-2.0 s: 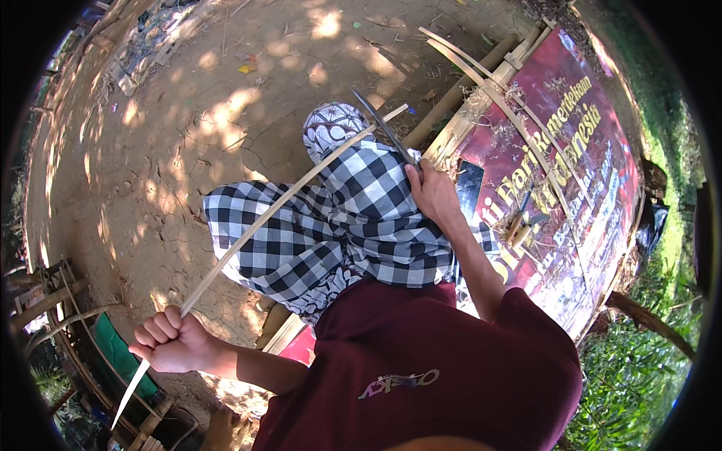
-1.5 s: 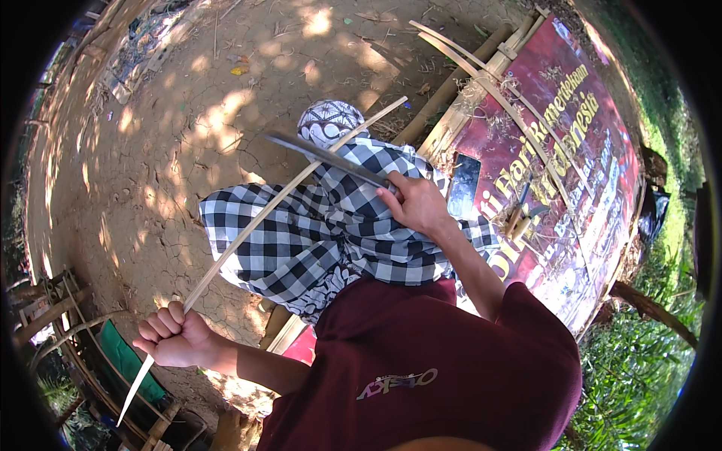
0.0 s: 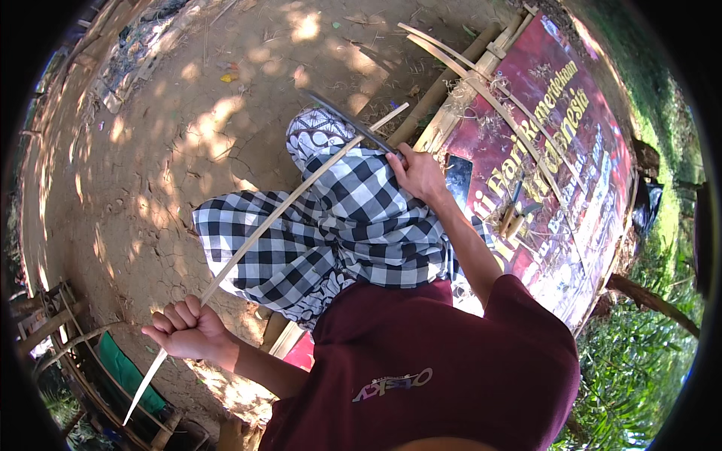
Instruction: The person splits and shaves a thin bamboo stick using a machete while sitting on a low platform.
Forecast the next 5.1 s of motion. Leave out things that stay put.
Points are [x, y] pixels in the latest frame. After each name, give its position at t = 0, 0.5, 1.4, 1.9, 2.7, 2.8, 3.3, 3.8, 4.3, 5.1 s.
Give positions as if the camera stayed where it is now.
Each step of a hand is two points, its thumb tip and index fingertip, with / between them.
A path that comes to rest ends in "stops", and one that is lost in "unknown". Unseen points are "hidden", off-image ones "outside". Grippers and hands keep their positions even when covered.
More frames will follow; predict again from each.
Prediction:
machete: [359, 127] [345, 154] [387, 124] [355, 144] [388, 116] [382, 114] [350, 140] [389, 119] [350, 137] [372, 126]
left hand: [141, 326]/[173, 333] [140, 318]/[171, 325] [148, 321]/[179, 326] [146, 306]/[177, 314] [138, 295]/[171, 305] [137, 296]/[172, 305] [134, 304]/[174, 310] [139, 318]/[178, 322] [141, 303]/[183, 310] [153, 289]/[195, 299]
right hand: [388, 159]/[399, 158] [387, 170]/[397, 165] [409, 156]/[418, 157] [397, 163]/[408, 162] [403, 146]/[410, 154] [400, 147]/[407, 153] [389, 160]/[399, 161] [404, 151]/[414, 158] [386, 162]/[394, 165] [395, 151]/[402, 155]

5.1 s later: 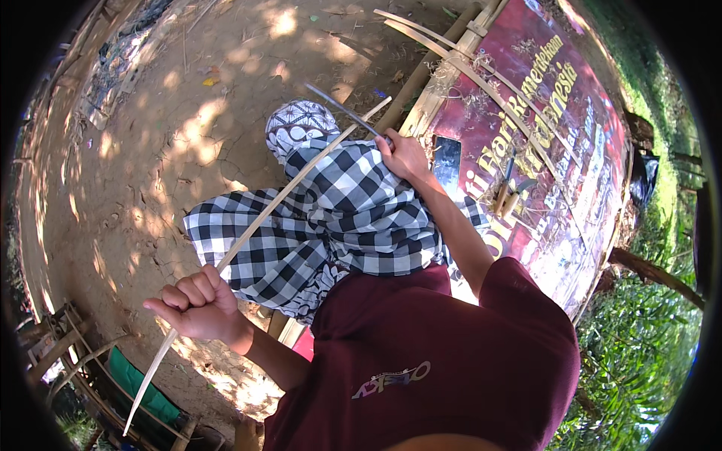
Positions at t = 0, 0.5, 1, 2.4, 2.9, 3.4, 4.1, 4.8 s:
thin bamboo strip: [248, 233] [243, 238] [243, 244] [239, 244] [241, 236] [247, 232] [245, 230] [224, 278]
machete: [352, 115] [349, 114] [342, 115] [355, 98] [338, 115] [375, 105] [379, 99] [566, 141]
left hand: [145, 300]/[186, 306] [143, 306]/[183, 312] [147, 300]/[194, 306] [135, 326]/[171, 330] [132, 339]/[164, 343] [136, 328]/[167, 333] [130, 336]/[160, 340] [153, 334]/[182, 337]
right hand: [377, 137]/[385, 141] [379, 133]/[386, 136] [369, 133]/[378, 137] [373, 121]/[383, 128] [375, 129]/[385, 130] [392, 129]/[401, 134] [395, 124]/[403, 133] [561, 256]/[472, 142]

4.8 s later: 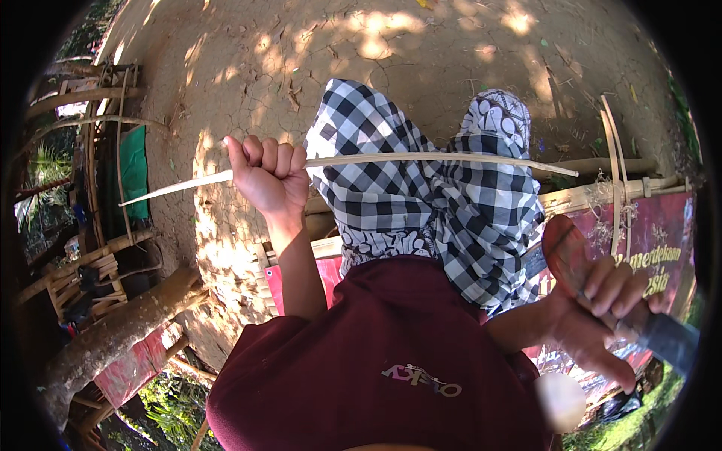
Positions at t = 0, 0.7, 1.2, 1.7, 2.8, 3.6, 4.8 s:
thin bamboo strip: [355, 159] [320, 164] [382, 155] [393, 154] [397, 141] [381, 144] [186, 85]
machete: [672, 341] [606, 407] [528, 177] [535, 165] [531, 146] [602, 188] [480, 119]
left hand: [226, 138]/[254, 168] [201, 152]/[230, 179] [182, 159]/[205, 184] [189, 154]/[207, 180] [179, 141]/[199, 168] [169, 161]/[188, 181] unknown
right hand: [614, 393]/[649, 294] [610, 407]/[611, 383] [520, 228]/[531, 240] [541, 208]/[547, 218] [547, 192]/[551, 201] [588, 216]/[577, 226] [499, 174]/[517, 169]

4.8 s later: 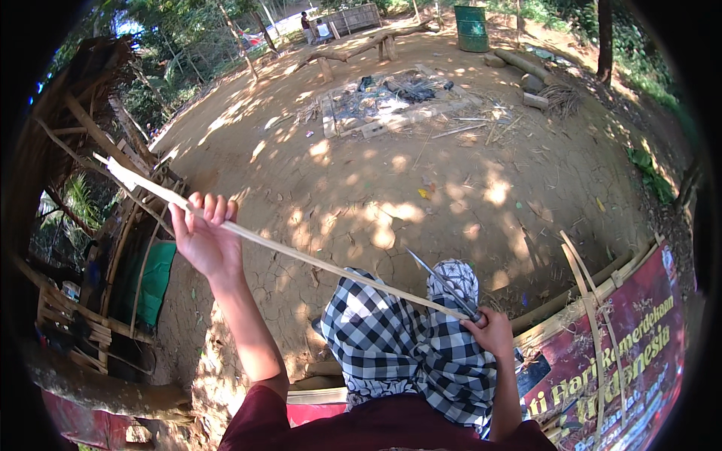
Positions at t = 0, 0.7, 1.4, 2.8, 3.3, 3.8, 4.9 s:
thin bamboo strip: [284, 249] [356, 214] [323, 237] [267, 317] [271, 305] [269, 316] [267, 343]
machete: [447, 288] [389, 247] [396, 312] [338, 293] [347, 296] [336, 297] [340, 315]
left hand: [174, 203]/[199, 202] [368, 237]/[371, 231] [313, 212]/[314, 211] [244, 329]/[295, 314] [255, 313]/[298, 309] [259, 329]/[304, 321] [266, 332]/[297, 337]
right hand: [463, 323]/[478, 317] [407, 304]/[415, 307] [406, 352]/[412, 359] [381, 348]/[385, 347] [378, 347]/[387, 347] [374, 349]/[384, 348] [365, 348]/[376, 356]

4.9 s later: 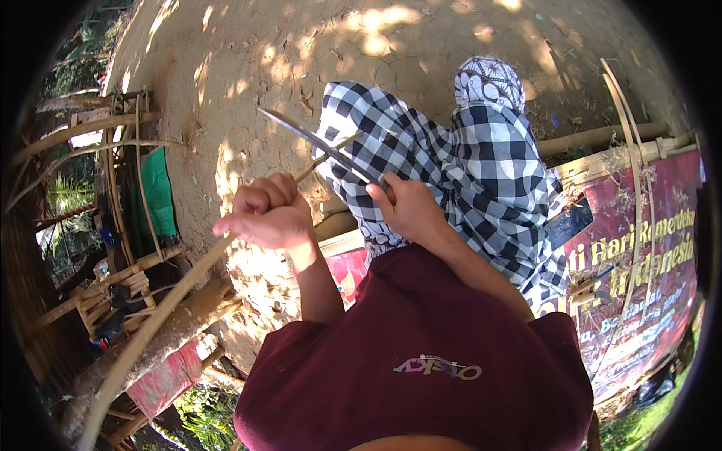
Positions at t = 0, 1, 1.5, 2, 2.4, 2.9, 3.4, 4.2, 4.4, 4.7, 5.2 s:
thin bamboo strip: [219, 248] [207, 207] [188, 178] [193, 154] [194, 161] [193, 145] [178, 148] [194, 122] [191, 119] [191, 126] [187, 152]
machete: [327, 150] [346, 138] [300, 140] [317, 135] [323, 132] [306, 124] [287, 132] [309, 112] [297, 116] [342, 133] [328, 128]
left hand: [206, 239]/[261, 215] [186, 194]/[244, 186] [172, 163]/[227, 170] [183, 134]/[234, 152] [189, 148]/[243, 154] [189, 133]/[241, 147] [173, 139]/[226, 146] [206, 110]/[250, 131] [189, 140]/[254, 125] [191, 145]/[255, 128] [177, 170]/[245, 145]
right hand: [370, 189]/[389, 196] [373, 171]/[389, 184] [346, 183]/[358, 191] [361, 175]/[371, 189] [365, 171]/[375, 187] [352, 169]/[356, 187] [342, 173]/[346, 184] [353, 159]/[361, 175] [350, 161]/[358, 178] [370, 159]/[380, 177] [363, 160]/[371, 179]

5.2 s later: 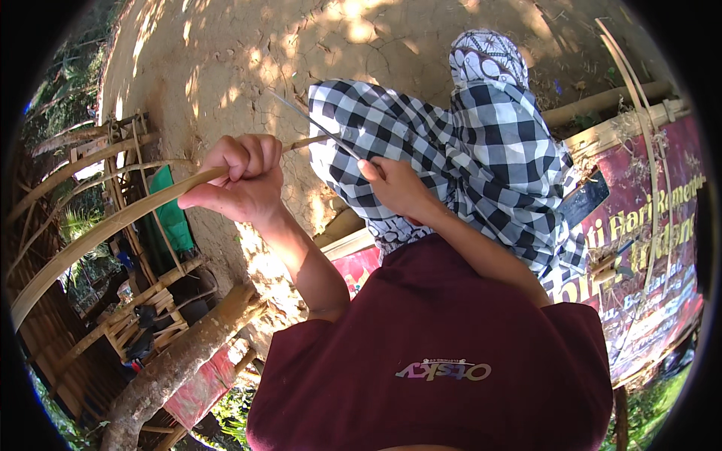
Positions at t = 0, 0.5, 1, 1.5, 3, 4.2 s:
thin bamboo strip: [174, 191] [163, 180] [174, 176] [171, 180] [185, 212] [200, 203]
machete: [323, 131] [275, 128] [290, 117] [331, 129] [318, 135] [320, 139]
left hand: [166, 213]/[232, 171] [157, 200]/[219, 170] [169, 200]/[236, 167] [165, 204]/[227, 170] [177, 236]/[228, 199] [202, 247]/[247, 191]
right hand: [363, 160]/[376, 178] [330, 162]/[346, 179] [341, 160]/[353, 176] [359, 151]/[374, 167] [372, 159]/[389, 173] [370, 169]/[390, 187]

